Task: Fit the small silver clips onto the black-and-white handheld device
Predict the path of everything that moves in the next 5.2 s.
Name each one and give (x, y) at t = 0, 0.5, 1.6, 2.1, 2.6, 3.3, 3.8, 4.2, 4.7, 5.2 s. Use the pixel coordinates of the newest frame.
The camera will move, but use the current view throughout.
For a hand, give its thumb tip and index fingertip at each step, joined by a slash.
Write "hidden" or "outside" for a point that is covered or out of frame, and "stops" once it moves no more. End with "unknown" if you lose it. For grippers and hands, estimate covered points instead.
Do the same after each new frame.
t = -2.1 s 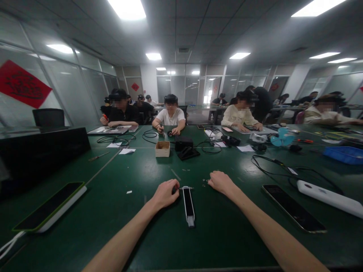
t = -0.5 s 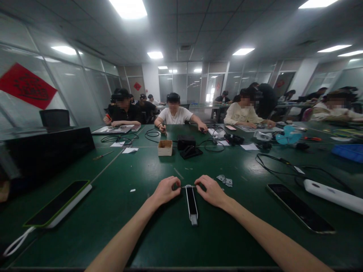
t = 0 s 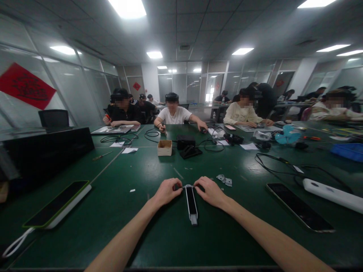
left hand: (181, 189)/(182, 188) (183, 190)/(183, 188) (183, 188)/(184, 186) (184, 188)/(185, 185) (184, 189)/(184, 186) (183, 189)/(185, 186) (182, 187)/(183, 180) (192, 192)/(191, 190) (189, 190)/(190, 188) (181, 187)/(183, 186)
right hand: (196, 187)/(194, 187) (196, 187)/(195, 188) (204, 179)/(203, 179) (215, 178)/(212, 179) (214, 178)/(213, 180) (215, 178)/(212, 177) (208, 178)/(205, 177) (193, 188)/(191, 188) (192, 187)/(192, 187) (200, 185)/(198, 186)

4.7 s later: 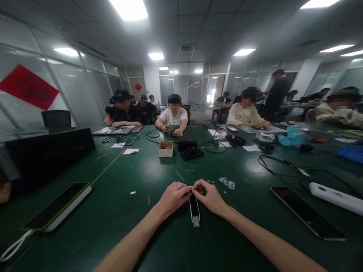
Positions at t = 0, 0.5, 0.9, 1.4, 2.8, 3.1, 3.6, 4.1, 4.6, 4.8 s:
left hand: (190, 193)/(192, 191) (182, 190)/(184, 189) (184, 190)/(186, 188) (185, 190)/(187, 186) (184, 191)/(186, 188) (183, 190)/(185, 185) (193, 196)/(192, 192) (182, 189)/(184, 186) (183, 191)/(185, 190) (184, 191)/(186, 189)
right hand: (194, 190)/(193, 191) (202, 188)/(200, 189) (200, 189)/(199, 190) (208, 183)/(206, 183) (214, 182)/(216, 185) (207, 184)/(207, 186) (192, 192)/(192, 196) (201, 185)/(199, 187) (200, 189)/(199, 190) (200, 189)/(199, 190)

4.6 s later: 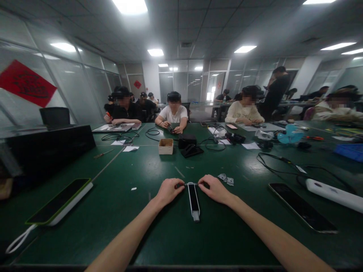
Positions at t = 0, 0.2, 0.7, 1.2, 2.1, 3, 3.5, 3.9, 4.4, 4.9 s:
silver metal clip: (222, 177) (222, 177) (222, 177) (222, 177) (222, 177) (222, 177) (222, 176) (222, 176) (208, 174) (183, 179)
left hand: (183, 187)/(185, 186) (184, 187)/(186, 185) (184, 186)/(186, 185) (185, 186)/(188, 184) (186, 187)/(187, 185) (186, 186)/(187, 185) (187, 187)/(188, 181) (187, 186)/(186, 179) (188, 185)/(187, 179) (181, 177)/(181, 179)
right hand: (200, 185)/(199, 186) (200, 185)/(199, 186) (200, 185)/(198, 186) (199, 185)/(198, 186) (199, 185)/(198, 186) (199, 185)/(198, 186) (208, 174)/(206, 173) (224, 173)/(226, 175) (211, 171)/(212, 174) (198, 182)/(196, 181)

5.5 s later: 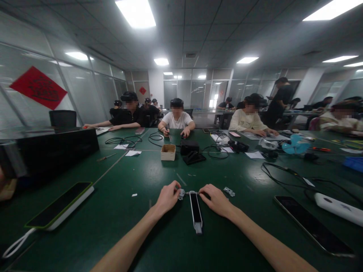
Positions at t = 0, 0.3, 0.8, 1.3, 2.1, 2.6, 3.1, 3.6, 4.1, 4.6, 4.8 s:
silver metal clip: (229, 192) (229, 192) (229, 192) (229, 192) (231, 190) (223, 182) (205, 194) (204, 194) (202, 195) stops
left hand: (180, 190)/(181, 189) (180, 190)/(182, 190) (181, 190)/(183, 190) (183, 192)/(184, 191) (185, 195)/(186, 195) stops
right hand: (201, 194)/(199, 194) (201, 194)/(199, 195) (201, 194)/(199, 196) (201, 194)/(199, 197) (231, 187)/(230, 189) (222, 184)/(224, 186) (201, 195)/(198, 191) (199, 195)/(198, 193) (198, 196)/(197, 193) (219, 184)/(216, 184) (214, 188)/(213, 188)

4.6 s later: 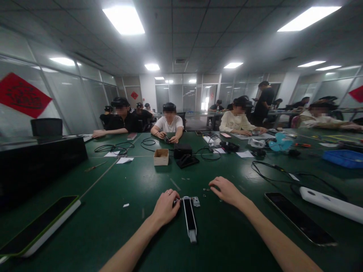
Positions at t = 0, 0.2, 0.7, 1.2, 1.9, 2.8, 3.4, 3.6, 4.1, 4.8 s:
right hand: (212, 187)/(209, 187) (208, 191)/(207, 191) (198, 196)/(196, 197) (196, 197)/(193, 198) (195, 197)/(193, 198) (195, 198)/(192, 198) (196, 196)/(193, 195) (204, 188)/(200, 186) (207, 187)/(204, 186) (205, 193)/(202, 194)

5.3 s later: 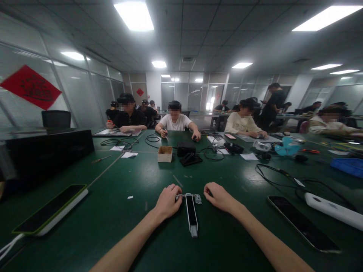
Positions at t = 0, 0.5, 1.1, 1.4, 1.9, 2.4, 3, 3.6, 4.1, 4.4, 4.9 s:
tiny silver nut: hidden hidden hidden hidden hidden hidden hidden (223, 200) (222, 198) (207, 188) hidden
left hand: (180, 196)/(182, 194) (188, 200)/(190, 200) (181, 194)/(181, 197) (177, 193)/(177, 197) (179, 194)/(179, 198) (179, 197)/(180, 198) (182, 196)/(182, 197) stops
right hand: (205, 193)/(205, 195) (192, 199)/(191, 200) (196, 196)/(193, 196) (199, 196)/(197, 194) (198, 197)/(197, 197) (198, 197)/(196, 197) (198, 197)/(196, 197) (216, 187)/(215, 188) (225, 200)/(222, 200) (211, 194)/(209, 193) (198, 198)/(197, 195)

